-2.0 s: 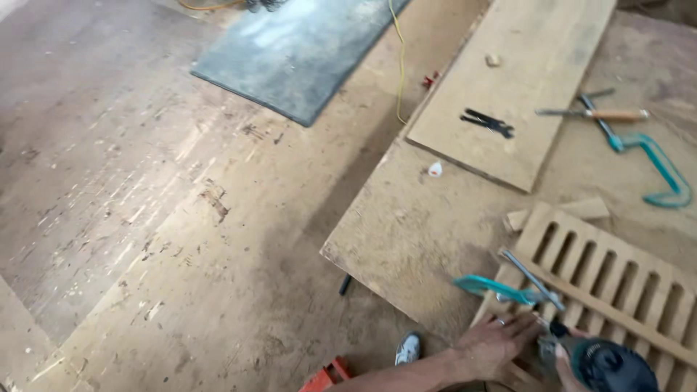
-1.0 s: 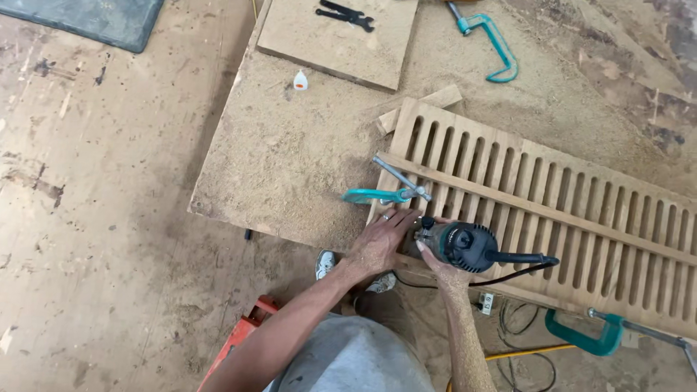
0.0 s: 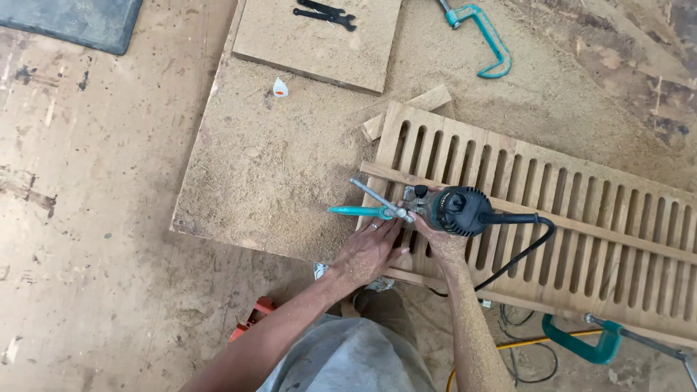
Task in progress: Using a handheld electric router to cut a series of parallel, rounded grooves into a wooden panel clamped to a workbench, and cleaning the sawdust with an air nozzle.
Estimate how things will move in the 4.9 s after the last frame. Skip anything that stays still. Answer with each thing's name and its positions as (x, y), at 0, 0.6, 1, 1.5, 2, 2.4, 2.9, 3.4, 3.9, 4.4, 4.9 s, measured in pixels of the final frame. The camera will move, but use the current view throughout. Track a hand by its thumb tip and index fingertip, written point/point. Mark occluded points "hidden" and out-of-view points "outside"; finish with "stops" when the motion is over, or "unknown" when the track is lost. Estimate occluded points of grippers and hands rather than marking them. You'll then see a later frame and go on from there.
teal and black handheld router: (450, 209) (453, 217) (448, 241) (458, 204) (462, 194) (460, 181) (435, 172) (435, 168) (437, 169) (440, 175) (436, 201)
left hand: (408, 252)/(405, 217) (411, 264)/(408, 222) (406, 264)/(408, 229) (410, 246)/(415, 209) (416, 241)/(416, 209) (419, 235)/(416, 209) (404, 229)/(398, 223) (400, 224)/(398, 225) (399, 226)/(399, 222) (397, 232)/(399, 223) (390, 241)/(392, 224)
right hand: (408, 212)/(434, 191) (434, 218)/(452, 202) (469, 226)/(451, 217) (430, 200)/(463, 190) (437, 186)/(461, 183) (437, 174)/(459, 171) (413, 165)/(429, 162) (410, 161)/(430, 156) (410, 163)/(435, 158) (412, 167)/(446, 161) (409, 200)/(435, 188)

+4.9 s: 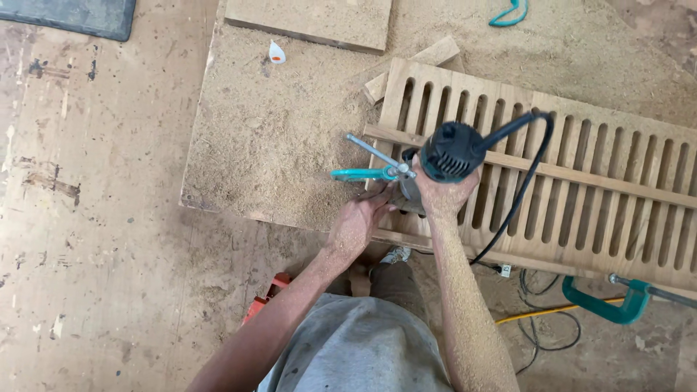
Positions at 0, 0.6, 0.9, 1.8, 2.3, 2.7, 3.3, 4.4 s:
teal and black handheld router: (443, 159) (437, 190) (438, 190) (438, 164) (444, 163) (443, 169) (434, 199) (430, 217)
left hand: (396, 203)/(398, 186) (388, 210)/(391, 197) (388, 208)/(392, 195) (378, 197)/(379, 205) (385, 194)/(387, 198) (351, 182)/(358, 167) (390, 247)/(390, 214) (392, 240)/(367, 199)
right hand: (415, 159)/(443, 145) (475, 193)/(442, 170) (467, 189)/(439, 175) (460, 163)/(437, 154) (462, 157)/(442, 150) (424, 175)/(437, 153) (451, 194)/(436, 178) (385, 217)/(411, 195)

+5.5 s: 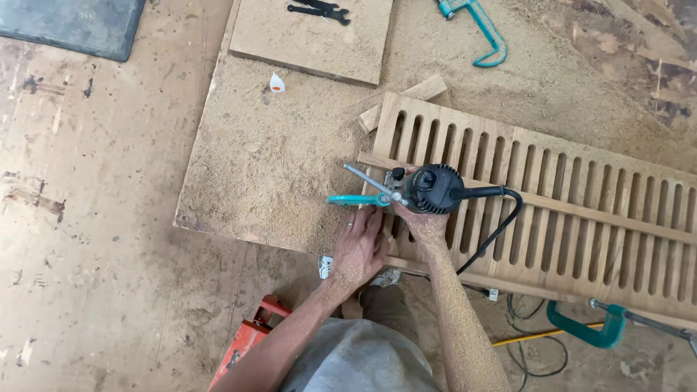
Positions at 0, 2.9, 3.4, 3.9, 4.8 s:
teal and black handheld router: (429, 188) hidden hidden (418, 216) (424, 218)

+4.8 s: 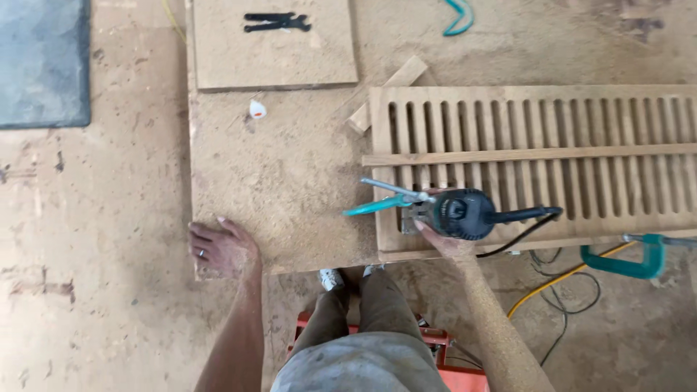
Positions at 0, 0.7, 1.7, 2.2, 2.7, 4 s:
right hand: (409, 220)/(428, 198) (413, 218)/(432, 194) (410, 218)/(431, 197) (424, 219)/(446, 190) (425, 220)/(448, 191) (416, 217)/(438, 190)

